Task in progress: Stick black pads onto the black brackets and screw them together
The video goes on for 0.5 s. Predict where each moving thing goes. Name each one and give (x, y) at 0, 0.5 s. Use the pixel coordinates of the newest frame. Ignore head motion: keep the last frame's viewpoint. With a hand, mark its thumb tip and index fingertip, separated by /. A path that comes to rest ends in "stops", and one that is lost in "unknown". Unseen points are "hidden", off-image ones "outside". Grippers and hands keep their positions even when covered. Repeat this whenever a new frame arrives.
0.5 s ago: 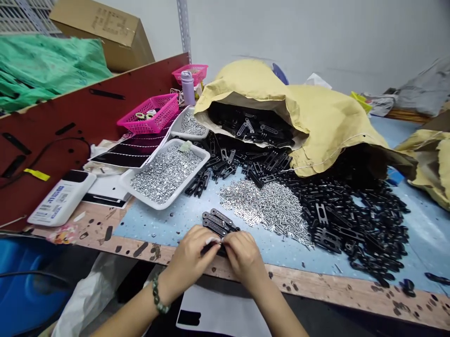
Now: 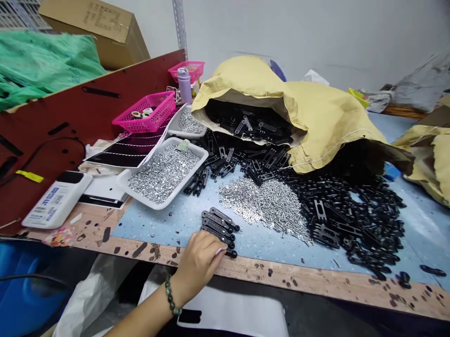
left hand: (222, 247)/(227, 249) (215, 246)/(215, 206)

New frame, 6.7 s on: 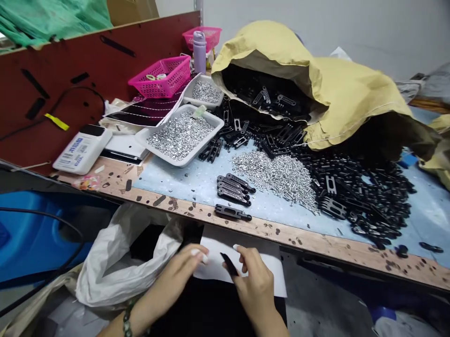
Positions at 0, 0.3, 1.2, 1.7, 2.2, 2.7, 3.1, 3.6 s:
pair of black adhesive pads: (229, 265) (213, 249) (241, 202) (242, 199) (235, 201) (234, 200) (236, 197) (231, 187)
left hand: (202, 252)/(205, 254) (215, 247)/(219, 260) (224, 211)/(234, 210) (226, 209)/(230, 204) (218, 217)/(229, 208) (224, 217)/(234, 204) (223, 219)/(232, 210) (214, 196)/(224, 186)
right hand: (233, 261)/(234, 250) (227, 255)/(224, 236) (258, 198)/(256, 203) (257, 205)/(262, 202) (244, 198)/(246, 210) (240, 196)/(247, 207) (236, 211)/(232, 206) (241, 180)/(244, 181)

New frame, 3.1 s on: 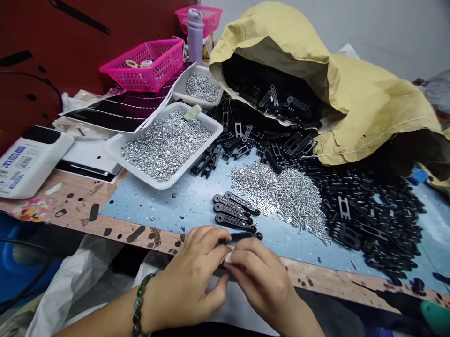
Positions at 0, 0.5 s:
pair of black adhesive pads: (238, 238) (232, 223)
left hand: (220, 270)/(232, 257) (209, 233)/(222, 218)
right hand: (239, 262)/(234, 259) (245, 216)/(248, 212)

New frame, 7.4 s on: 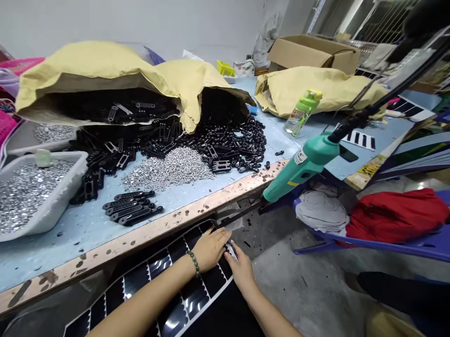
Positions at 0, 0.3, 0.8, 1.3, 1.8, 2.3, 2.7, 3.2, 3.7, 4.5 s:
long sheet of black pads: (158, 290) (155, 293) (162, 288) (144, 275) stops
strip of black pads: hidden hidden (249, 228) (145, 225) (120, 242) (95, 259) (97, 259) (87, 256) (99, 251) (96, 247)
left hand: (223, 248)/(232, 235) (222, 242)/(229, 229) (227, 236)/(231, 238) (154, 221)/(166, 210) (108, 204)/(117, 194) (95, 250)/(108, 226) (91, 255)/(109, 226) (94, 245)/(108, 220) (94, 250)/(111, 217) (92, 245)/(109, 216)
right hand: (226, 251)/(229, 240) (227, 242)/(225, 242) (252, 220)/(252, 229) (172, 225)/(163, 209) (144, 194)/(153, 200) (117, 205)/(129, 212) (116, 213)/(125, 220) (103, 225)/(98, 222) (119, 203)/(130, 211) (120, 203)/(130, 210)

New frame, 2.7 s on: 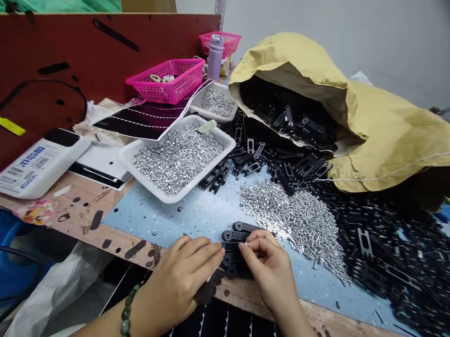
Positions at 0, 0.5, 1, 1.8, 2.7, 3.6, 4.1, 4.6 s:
bunch of black brackets: (238, 251) (238, 251) (238, 251) (238, 251) (238, 251) (238, 251) (238, 251) (247, 247)
strip of black pads: (206, 292) (205, 285) (210, 279) (213, 278) hidden (226, 256) (233, 256) (231, 254)
left hand: (198, 270)/(228, 251) (210, 267)/(236, 249) (201, 262)/(233, 240) (205, 258)/(235, 239) (224, 253)/(250, 234) (227, 241)/(248, 227) (235, 245)/(252, 226) (238, 268)/(248, 215)
right hand: (242, 241)/(244, 259) (237, 263)/(233, 252) (250, 233)/(254, 251) (251, 232)/(255, 251) (247, 249)/(243, 245) (263, 223)/(267, 240) (262, 223)/(266, 237) (255, 256)/(263, 228)

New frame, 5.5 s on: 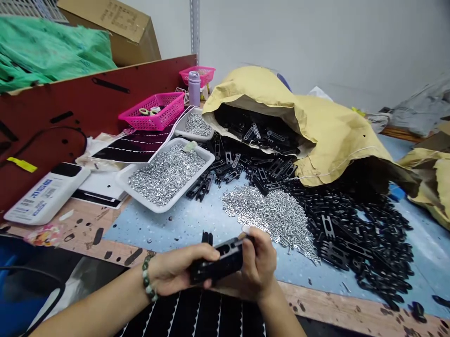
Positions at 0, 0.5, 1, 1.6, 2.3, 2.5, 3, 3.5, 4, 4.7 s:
bunch of black brackets: (219, 260) (216, 248) (220, 248) (217, 243) stops
strip of black pads: (207, 240) hidden hidden (199, 316) (207, 312) (205, 301) (199, 276) (176, 309) (191, 304) hidden
left hand: (222, 253)/(226, 266) (201, 244)/(212, 216) (216, 265)/(212, 222) (212, 290)/(224, 268) (215, 294)/(227, 266) (208, 293)/(226, 266) (194, 289)/(221, 260) (182, 281)/(202, 254) (201, 287)/(213, 256) (193, 278)/(201, 250)
right hand: (246, 240)/(239, 227) (232, 220)/(229, 224) (243, 242)/(239, 243) (232, 250)/(232, 260) (233, 250)/(234, 247) (234, 251)/(240, 238) (199, 284)/(196, 251) (226, 248)/(227, 249) (224, 247)/(227, 244) (212, 239)/(210, 243)

